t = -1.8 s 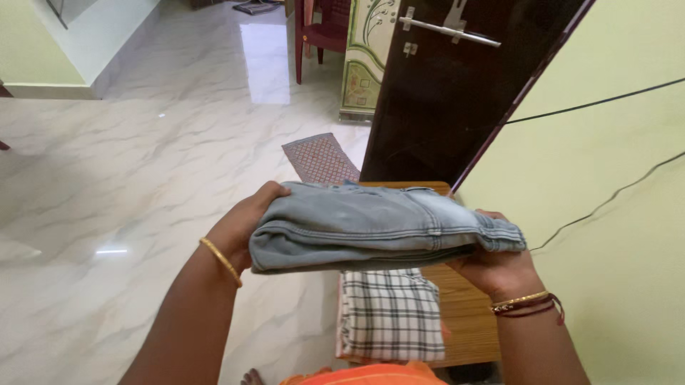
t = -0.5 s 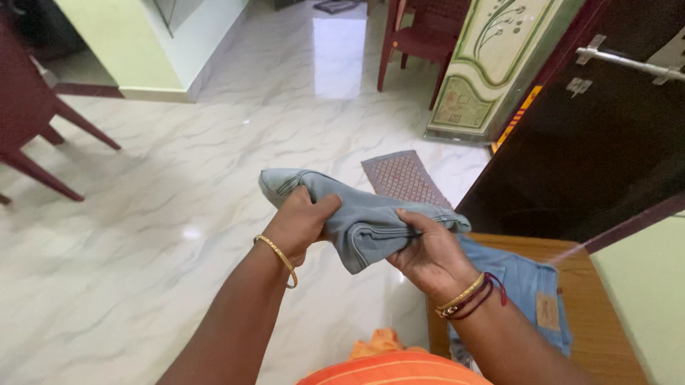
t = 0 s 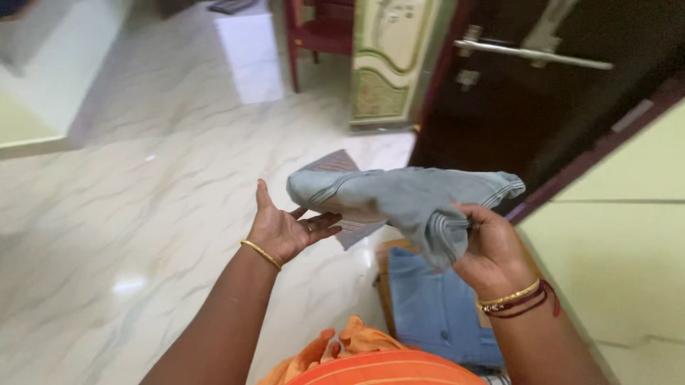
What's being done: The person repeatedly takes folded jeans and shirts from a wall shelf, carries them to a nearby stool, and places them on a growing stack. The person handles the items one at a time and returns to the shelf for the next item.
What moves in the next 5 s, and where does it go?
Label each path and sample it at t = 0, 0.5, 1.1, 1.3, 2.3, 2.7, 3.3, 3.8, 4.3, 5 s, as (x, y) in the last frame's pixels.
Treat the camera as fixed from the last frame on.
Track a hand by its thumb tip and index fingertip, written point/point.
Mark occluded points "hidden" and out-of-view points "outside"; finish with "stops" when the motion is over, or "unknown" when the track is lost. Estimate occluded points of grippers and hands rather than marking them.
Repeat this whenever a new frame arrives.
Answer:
folded grey jeans: (412, 203) (433, 154) (432, 162) (367, 175) (367, 175) (367, 175) hidden hidden hidden hidden
left hand: (260, 177)/(315, 202) (395, 176)/(404, 200) (388, 200)/(404, 200) (384, 202)/(393, 206) (410, 251)/(412, 268) (356, 321)/(358, 344) outside outside outside outside
right hand: (459, 208)/(438, 200) (508, 274)/(496, 266) (449, 277)/(464, 281) (435, 297)/(452, 310) (333, 342)/(345, 341) outside outside outside outside outside

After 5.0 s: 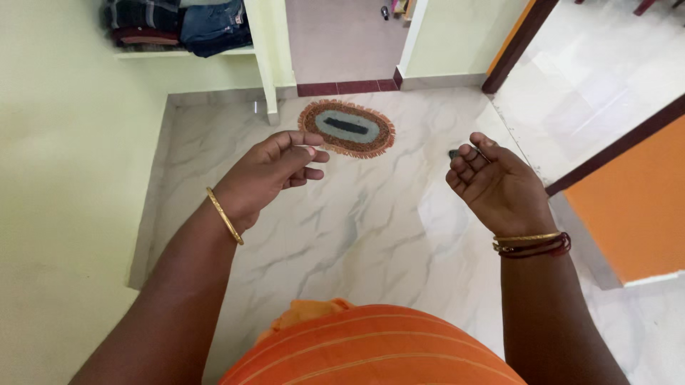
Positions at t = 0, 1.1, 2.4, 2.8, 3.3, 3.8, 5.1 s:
left hand: (306, 151)/(320, 145) (344, 71)/(352, 74) outside outside outside outside outside
right hand: (487, 143)/(477, 141) (475, 83)/(467, 82) outside outside outside outside outside

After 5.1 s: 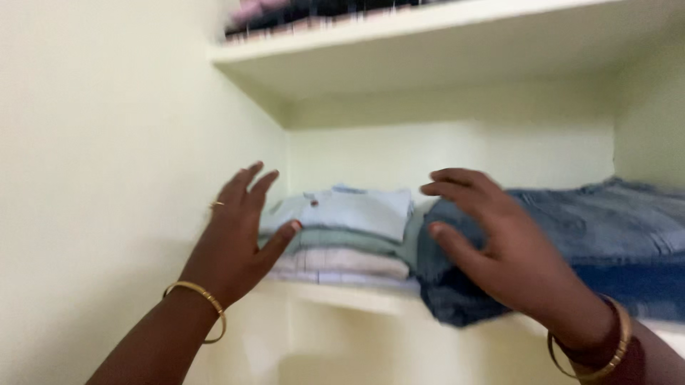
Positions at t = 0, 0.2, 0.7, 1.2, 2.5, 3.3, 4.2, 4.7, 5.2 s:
folded faded blue jeans: (583, 227) (583, 227) (583, 227) (561, 195) outside hidden hidden hidden hidden
left hand: (300, 224)/(273, 173) (312, 223)/(295, 161) (376, 244)/(368, 187) (403, 264)/(436, 228) (361, 261)/(409, 284) outside outside unknown
right hand: (431, 229)/(425, 191) (388, 228)/(383, 179) (462, 275)/(451, 211) (509, 261)/(492, 225) (663, 342)/(648, 281) outside outside outside outside

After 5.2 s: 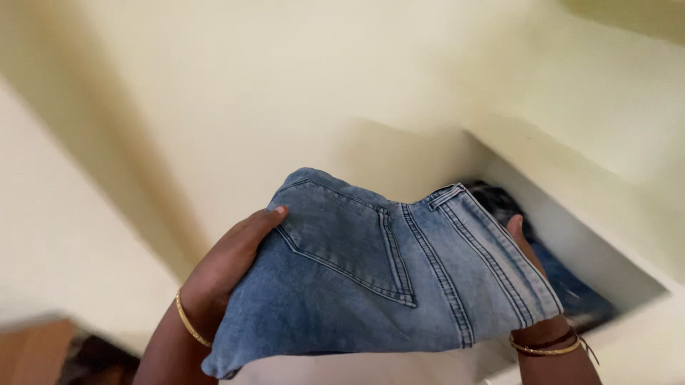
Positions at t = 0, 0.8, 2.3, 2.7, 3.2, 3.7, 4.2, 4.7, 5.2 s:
folded faded blue jeans: (375, 273) outside hidden hidden hidden hidden hidden hidden hidden
left hand: (277, 202)/(294, 228) outside unknown
right hand: (518, 217)/(469, 222) (233, 198)/(213, 219) outside outside outside outside outside outside outside

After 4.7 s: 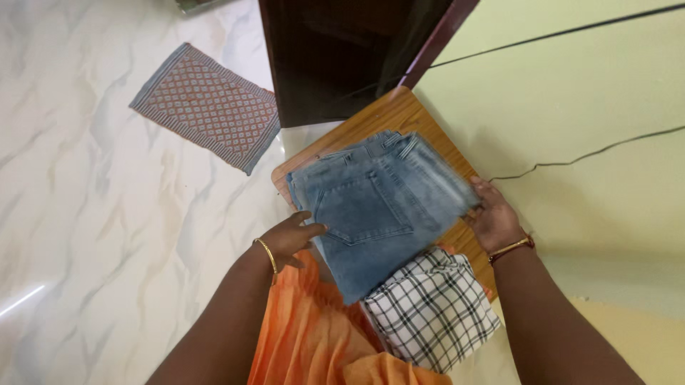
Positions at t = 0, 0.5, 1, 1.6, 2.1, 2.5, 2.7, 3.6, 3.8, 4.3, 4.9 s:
folded faded blue jeans: (380, 212) (306, 220) (306, 220) (306, 220) hidden hidden hidden hidden hidden hidden hidden
left hand: (327, 227)/(311, 215) (329, 194)/(333, 196) (410, 230)/(416, 231) outside outside outside outside outside outside unknown
right hand: (477, 188)/(472, 177) (457, 242)/(443, 236) (534, 373)/(522, 356) outside outside outside outside unknown

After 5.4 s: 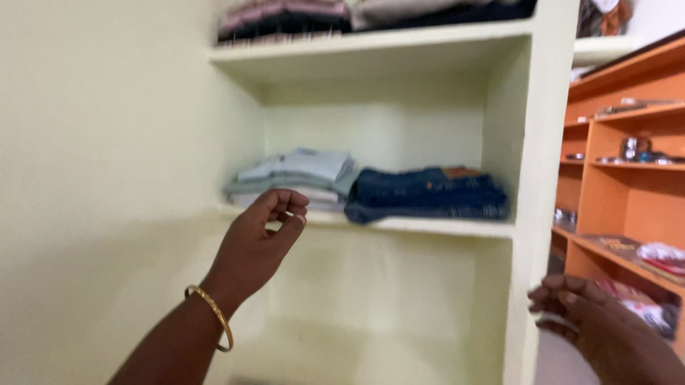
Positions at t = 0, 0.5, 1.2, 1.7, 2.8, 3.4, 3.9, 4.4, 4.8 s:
folded dark blue jeans with tan patch: (426, 187) (426, 187) (407, 179) (416, 197) (401, 207) (364, 317) outside hidden hidden
left hand: (300, 221)/(304, 209) (361, 175)/(358, 149) (367, 184)/(368, 175) (358, 165)/(355, 172) (322, 199)/(328, 213) (264, 308)/(278, 315) outside unknown
right hand: (570, 288)/(551, 290) (440, 190)/(437, 152) (422, 186)/(425, 168) (438, 201)/(445, 178) (445, 239)/(451, 216) (453, 327)/(420, 303) outside outside unknown

